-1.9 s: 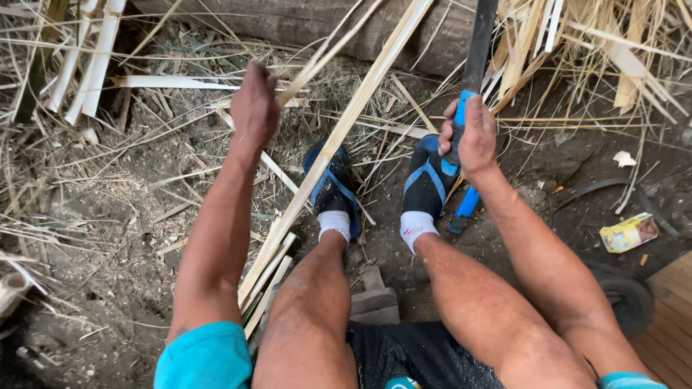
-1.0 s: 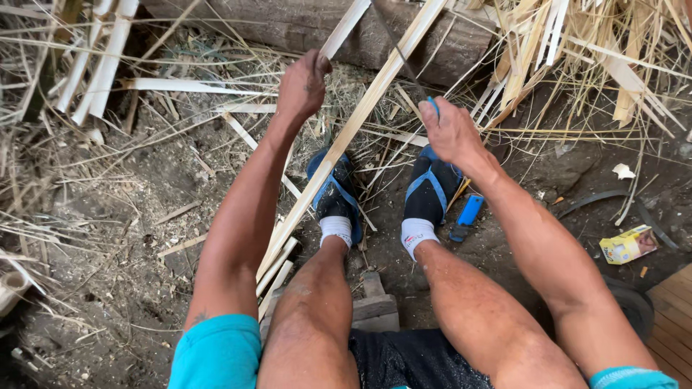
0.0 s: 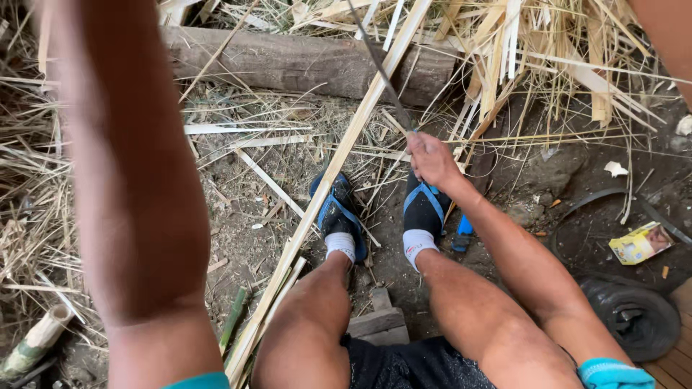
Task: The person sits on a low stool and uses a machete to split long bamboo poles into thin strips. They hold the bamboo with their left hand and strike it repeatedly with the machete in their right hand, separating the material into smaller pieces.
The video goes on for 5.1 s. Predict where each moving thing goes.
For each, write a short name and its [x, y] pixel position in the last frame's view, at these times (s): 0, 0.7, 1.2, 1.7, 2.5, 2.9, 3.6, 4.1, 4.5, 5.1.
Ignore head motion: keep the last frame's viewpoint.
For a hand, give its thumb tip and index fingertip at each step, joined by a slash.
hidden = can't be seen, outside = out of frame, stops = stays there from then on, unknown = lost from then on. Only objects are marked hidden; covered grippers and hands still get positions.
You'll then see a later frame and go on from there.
machete with blue handle: [384, 76] [457, 78] [433, 70] [339, 169] [444, 40] [340, 163] [463, 5] [520, 3] [489, 23] [356, 126]
long bamboo strip: [335, 164] [302, 174] [314, 162] [331, 161] [313, 181] [329, 160] [314, 178] [318, 184] [313, 188] [338, 152]
left hand: outside [286, 233]/[288, 241] [308, 203]/[305, 185] [318, 195]/[318, 190] [302, 222]/[304, 217] [328, 176]/[339, 183] [283, 253]/[292, 258] [292, 249]/[292, 246] [281, 267]/[278, 266] [336, 164]/[339, 166]
right hand: [412, 134]/[414, 155] [453, 127]/[452, 133] [448, 123]/[457, 120] [398, 176]/[420, 161] [461, 87]/[487, 83] [397, 162]/[418, 148] [465, 59]/[498, 54] [518, 55]/[529, 54] [500, 67]/[519, 71] [401, 165]/[425, 159]

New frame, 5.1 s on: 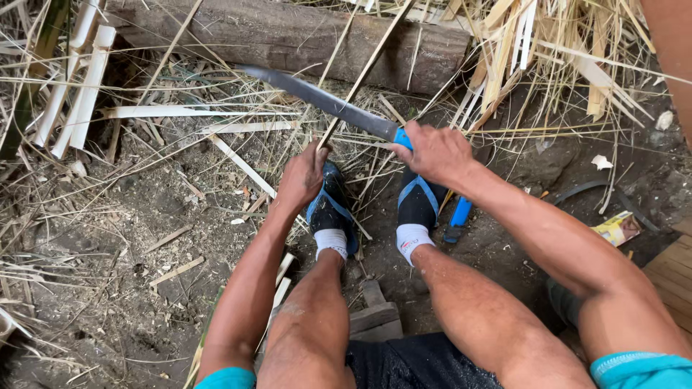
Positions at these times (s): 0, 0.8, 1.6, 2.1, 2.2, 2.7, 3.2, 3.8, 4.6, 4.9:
machete with blue handle: [344, 110] hidden [395, 53] [539, 2] [392, 71] outside [397, 38] [388, 38] [450, 55] [448, 37]
long bamboo strip: [327, 137] [295, 193] [312, 168] [300, 183] [299, 185] [254, 188] [212, 199] [145, 231] outside [108, 262]
left hand: [322, 150]/[323, 152] [252, 261]/[255, 249] [291, 207]/[287, 200] [254, 285]/[251, 275] [255, 282]/[252, 272] [220, 281]/[216, 279] [225, 236]/[216, 230] [123, 224]/[129, 214] [39, 331]/[5, 325] unknown
right hand: [391, 154]/[414, 149] [563, 9]/[573, 12] [424, 119]/[453, 116] [533, 70]/[531, 79] [454, 139]/[464, 133] [490, 42]/[490, 64] [427, 102]/[429, 116] [427, 97]/[432, 119] [460, 116]/[453, 137] [456, 113]/[448, 138]

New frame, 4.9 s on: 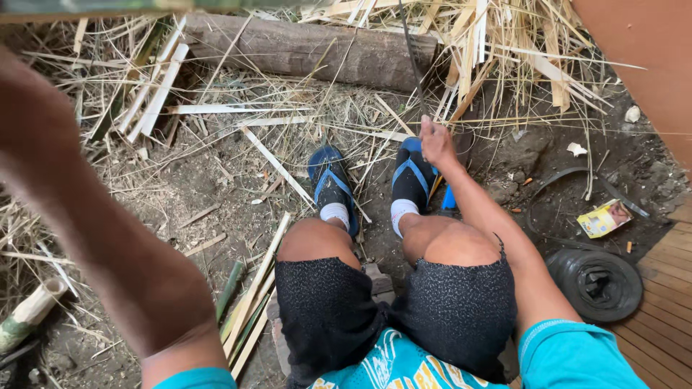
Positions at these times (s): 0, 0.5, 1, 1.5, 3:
machete with blue handle: [412, 59] [412, 60] [435, 8] [321, 127] [349, 81]
long bamboo strip: [150, 103] [199, 86] [328, 85] [312, 117] [294, 149]
right hand: [424, 116]/[422, 140] [422, 121]/[421, 143] [457, 69]/[468, 69] [379, 123]/[394, 113] [392, 98]/[411, 89]

